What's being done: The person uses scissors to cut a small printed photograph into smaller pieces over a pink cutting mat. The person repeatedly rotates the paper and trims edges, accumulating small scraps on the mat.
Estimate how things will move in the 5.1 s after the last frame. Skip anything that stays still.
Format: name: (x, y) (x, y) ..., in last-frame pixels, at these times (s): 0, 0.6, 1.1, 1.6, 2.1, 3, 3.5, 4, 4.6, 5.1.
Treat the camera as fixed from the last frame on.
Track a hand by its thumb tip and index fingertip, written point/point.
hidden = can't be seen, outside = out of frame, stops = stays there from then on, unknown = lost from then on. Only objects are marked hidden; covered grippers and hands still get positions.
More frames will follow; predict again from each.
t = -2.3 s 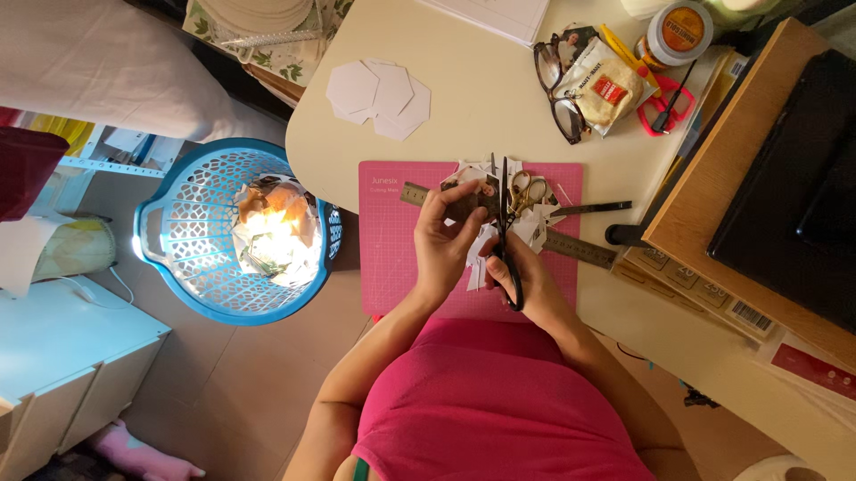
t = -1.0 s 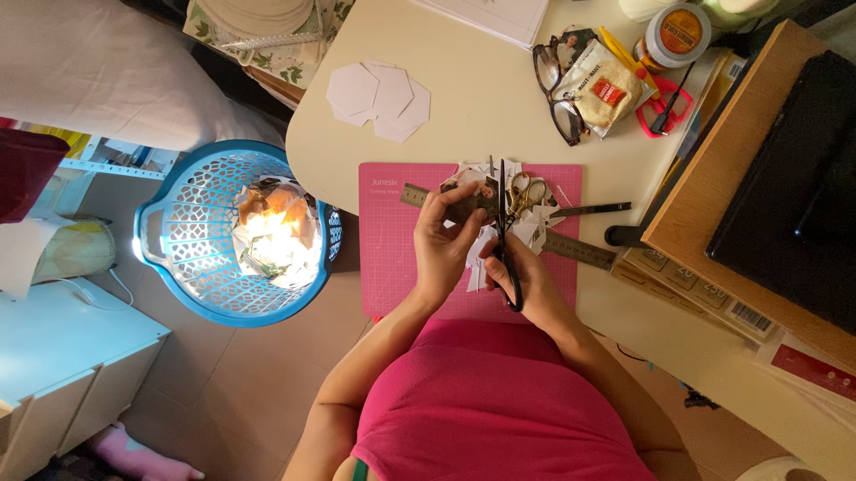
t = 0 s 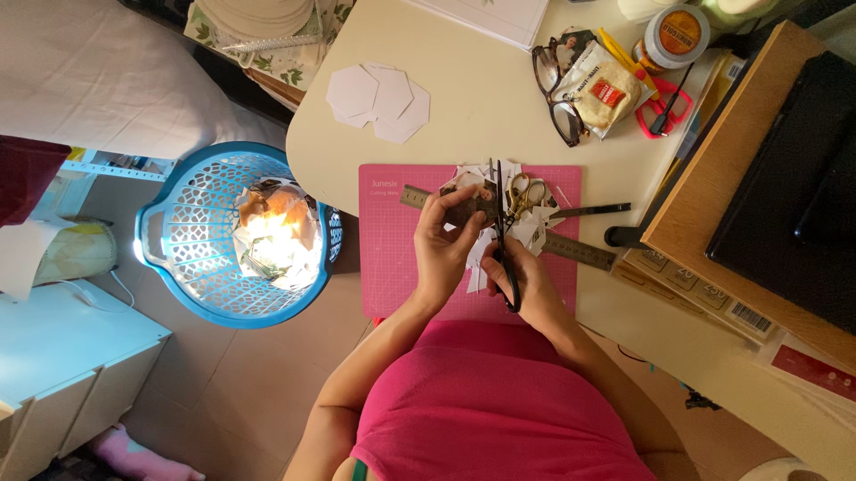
left hand: (482, 214)/(474, 188) (480, 216)/(472, 190) (463, 213)/(469, 188) (477, 212)/(475, 186) (483, 213)/(477, 187) stops

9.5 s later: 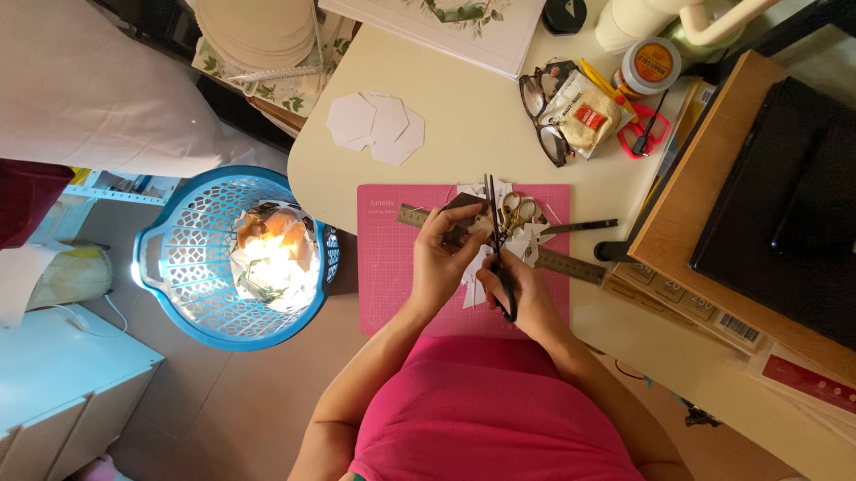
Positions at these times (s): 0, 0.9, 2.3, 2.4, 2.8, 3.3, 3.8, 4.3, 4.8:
large black scissors: (496, 246) (506, 246) (528, 207) (530, 205) (525, 208) (526, 202) (527, 200) (532, 195) (570, 180)
small polygonal photo cutout: (465, 218) (360, 118) (346, 112) stops
small gold scissors: (512, 215) (512, 215) (512, 215) (512, 215) (512, 215) (512, 215) (512, 215) (529, 215) (551, 203)
pile of white paper scraps: (502, 243) (502, 243) (496, 262) (497, 263) (496, 272) (500, 267) stops
left hand: (483, 233)/(479, 208) (386, 155)/(405, 125) (491, 241)/(497, 198) (504, 241)/(509, 196) (478, 221)/(484, 205) (490, 237)/(480, 207) (497, 239)/(490, 201) (498, 233)/(493, 187) (516, 227)/(521, 188)
right hand: (479, 271)/(482, 272) (496, 271)/(485, 269) (527, 225)/(540, 198) (529, 226)/(540, 198) (535, 225)/(534, 200) (539, 223)/(533, 193) (539, 219)/(536, 191) (543, 218)/(543, 185) (551, 197)/(580, 178)

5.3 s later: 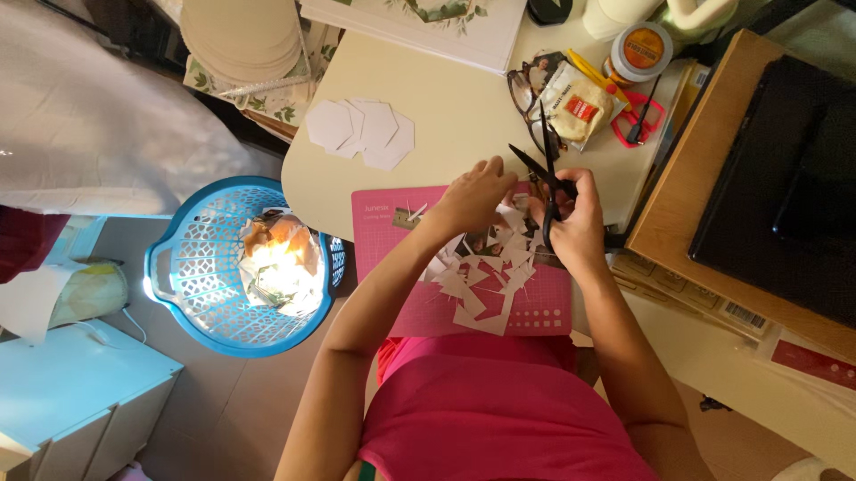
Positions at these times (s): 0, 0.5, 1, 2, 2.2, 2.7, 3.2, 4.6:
large black scissors: (552, 183) (547, 200) (535, 218) (496, 248) stops
printed photo with white border: (510, 203) (488, 200) (460, 192) (454, 209) stops
left hand: (508, 229)/(508, 198) (498, 193)/(482, 183) (473, 214)/(468, 184) (479, 227)/(466, 195) stops
right hand: (528, 202)/(557, 179) (519, 218)/(537, 196) (517, 234)/(510, 215) (480, 276)/(475, 265) (479, 276)/(477, 265) (478, 274)/(478, 266) (478, 272)/(479, 267) (476, 273)/(480, 274)

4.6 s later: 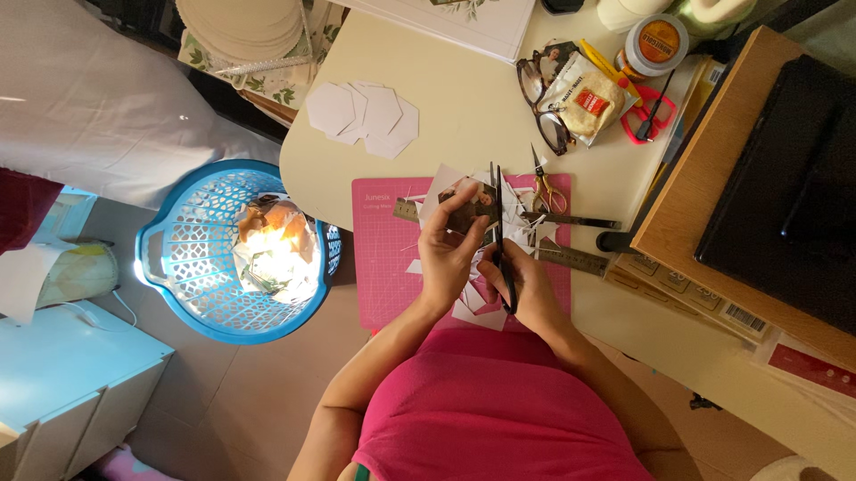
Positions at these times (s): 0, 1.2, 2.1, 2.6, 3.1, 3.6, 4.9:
left hand: (483, 220)/(472, 187) (471, 216)/(477, 193) (484, 217)/(467, 169) stops

